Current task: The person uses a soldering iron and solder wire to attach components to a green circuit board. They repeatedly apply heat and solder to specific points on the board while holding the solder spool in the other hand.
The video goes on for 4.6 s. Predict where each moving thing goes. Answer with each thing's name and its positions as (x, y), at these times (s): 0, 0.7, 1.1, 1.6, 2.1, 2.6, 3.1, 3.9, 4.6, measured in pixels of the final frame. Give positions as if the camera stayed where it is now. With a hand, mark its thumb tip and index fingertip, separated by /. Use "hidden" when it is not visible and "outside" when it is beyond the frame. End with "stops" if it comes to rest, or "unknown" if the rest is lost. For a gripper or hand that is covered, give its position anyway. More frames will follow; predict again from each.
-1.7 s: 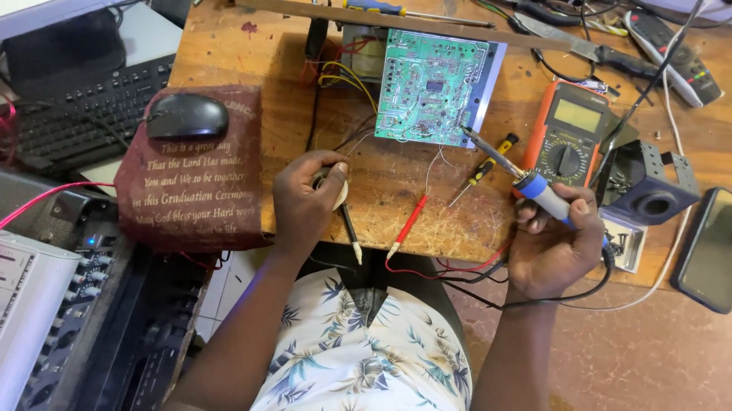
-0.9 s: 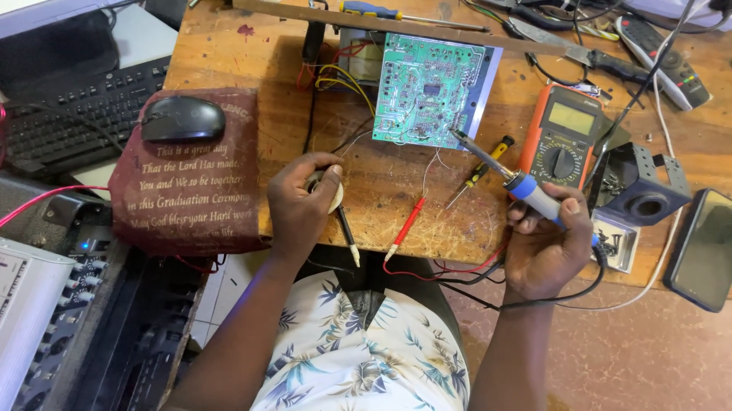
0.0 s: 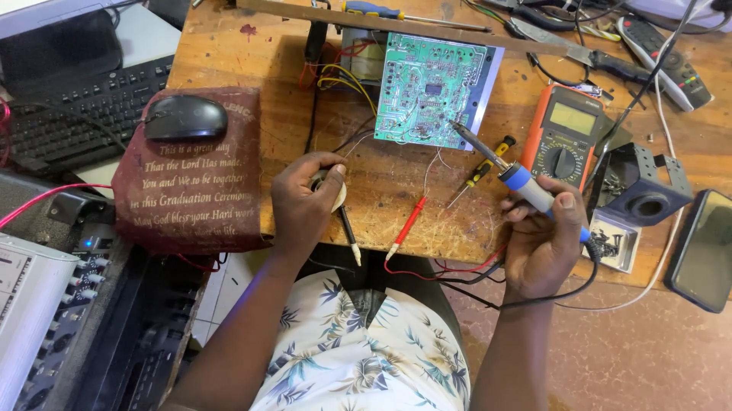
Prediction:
white spool of solder wire: (331, 191) (330, 190) (330, 191) (322, 190) (372, 171) (378, 169) (378, 169) (374, 172) (429, 299)
left hand: (334, 164)/(342, 156) (334, 164)/(342, 157) (334, 166)/(343, 158) (330, 166)/(339, 158) (390, 151)/(399, 144) (392, 150)/(404, 143) (394, 151)/(405, 143) (390, 153)/(403, 143) (466, 298)/(493, 292)
right hand: (566, 198)/(544, 179) (561, 201)/(543, 183) (575, 205)/(555, 186) (568, 204)/(548, 186) (570, 207)/(550, 187) (564, 203)/(542, 182) (564, 203)/(542, 183) (563, 204)/(540, 183) (577, 207)/(553, 196)

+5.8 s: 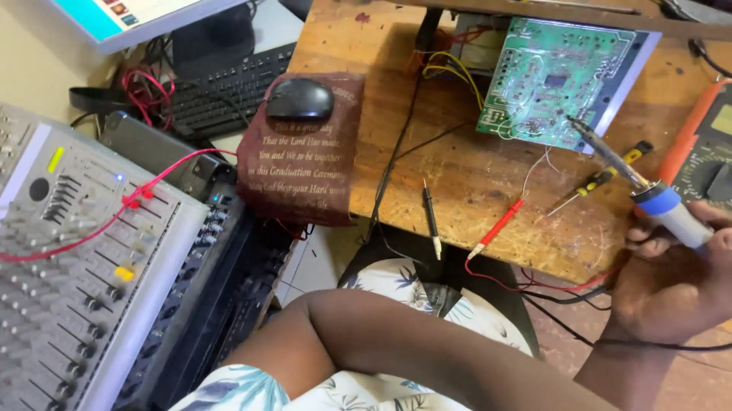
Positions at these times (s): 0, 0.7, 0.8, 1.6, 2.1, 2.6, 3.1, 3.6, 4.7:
left hand: outside (484, 173)/(492, 170) (474, 168)/(482, 165) (471, 176)/(479, 170) (471, 176)/(480, 171) (471, 177)/(480, 172) (470, 176)/(479, 171) (488, 163)/(498, 153) (507, 153)/(523, 144)
right hand: (729, 237)/(696, 213) outside/(706, 219) outside/(705, 217) (726, 229)/(690, 211) (727, 230)/(690, 212) (720, 234)/(686, 214) outside/(696, 214) outside/(697, 214) (727, 232)/(690, 212)

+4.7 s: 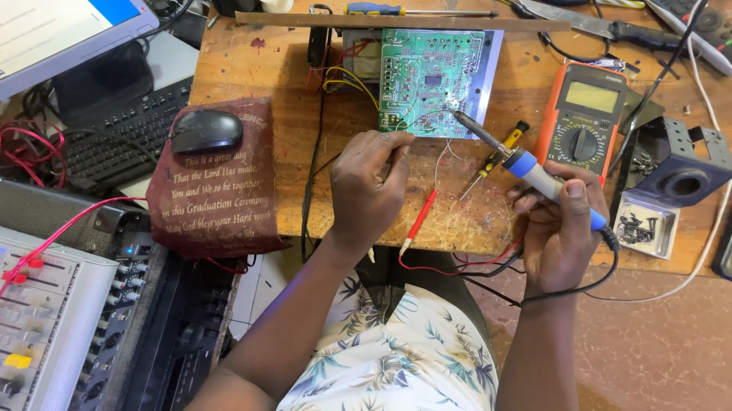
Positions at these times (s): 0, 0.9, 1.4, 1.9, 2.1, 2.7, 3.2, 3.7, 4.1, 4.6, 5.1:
blue and grey soldering iron: (520, 163) (528, 164) (521, 161) (521, 161) (522, 162) (525, 161) (516, 163) (514, 163) (527, 163) (551, 170) (545, 171)
left hand: (400, 149)/(410, 139) (353, 156)/(358, 146) (356, 157)/(361, 149) (356, 157)/(361, 150) stops
right hand: (574, 182)/(550, 172) (582, 183)/(558, 172) (573, 180)/(550, 169) (572, 181)/(550, 170) (573, 181)/(550, 169) (577, 183)/(555, 171) (558, 187)/(546, 174) (556, 186)/(544, 172) (573, 186)/(555, 174) (603, 194)/(581, 178) (592, 199)/(575, 194)

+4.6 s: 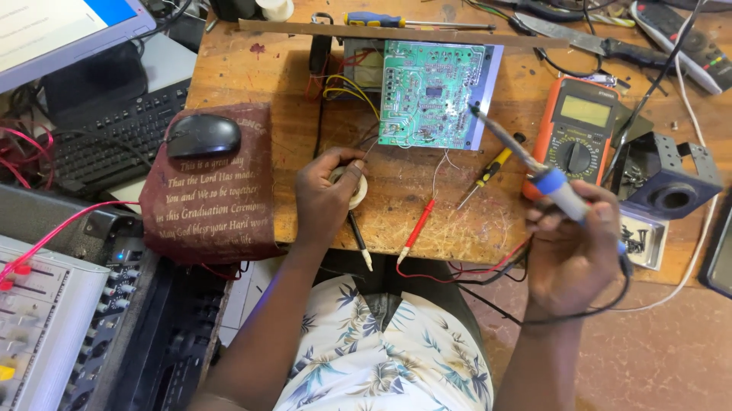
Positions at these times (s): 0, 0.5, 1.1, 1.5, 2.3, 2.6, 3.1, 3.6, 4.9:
blue and grey soldering iron: (550, 182) (544, 183) (510, 183) stops
right hand: (601, 207)/(579, 190) (590, 211)/(573, 205) (555, 212)/(535, 198) (551, 216)/(532, 199) (551, 213)/(532, 196) (553, 217)/(533, 198) stops

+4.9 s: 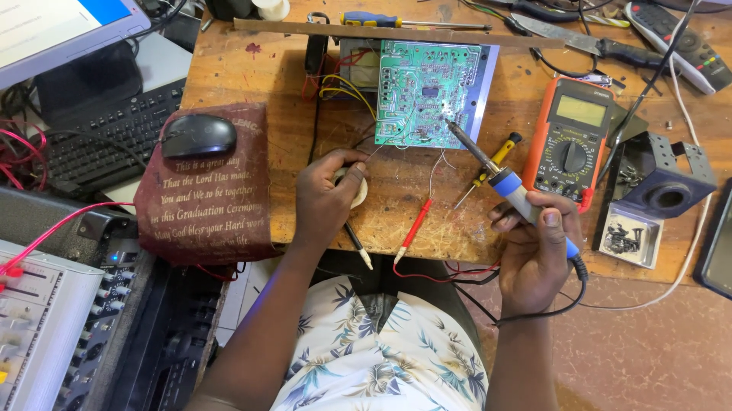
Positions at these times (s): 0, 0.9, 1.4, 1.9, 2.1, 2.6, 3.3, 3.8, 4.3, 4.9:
left hand: (359, 166)/(368, 159) (360, 166)/(369, 159) (360, 165)/(369, 158) (360, 165)/(370, 159) (360, 165)/(368, 159) (357, 164)/(367, 157) (359, 164)/(368, 158) (359, 166)/(368, 158) (356, 167)/(366, 157) (392, 156)/(405, 150)

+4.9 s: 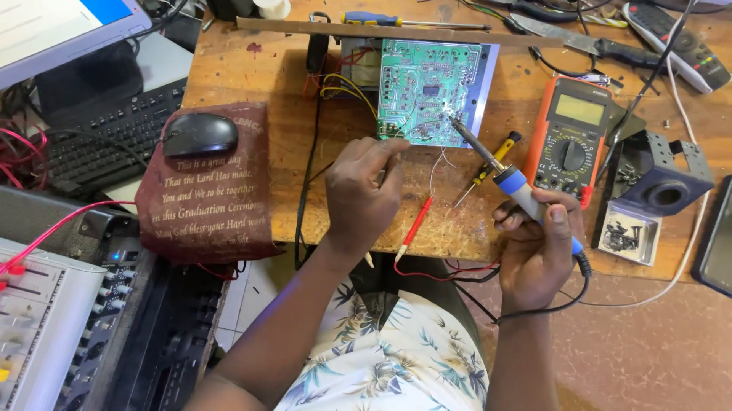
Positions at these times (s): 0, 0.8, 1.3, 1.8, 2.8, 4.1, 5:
left hand: (392, 156)/(406, 149) (397, 155)/(413, 148) (395, 154)/(410, 147) (343, 170)/(350, 155) (345, 167)/(355, 157) stops

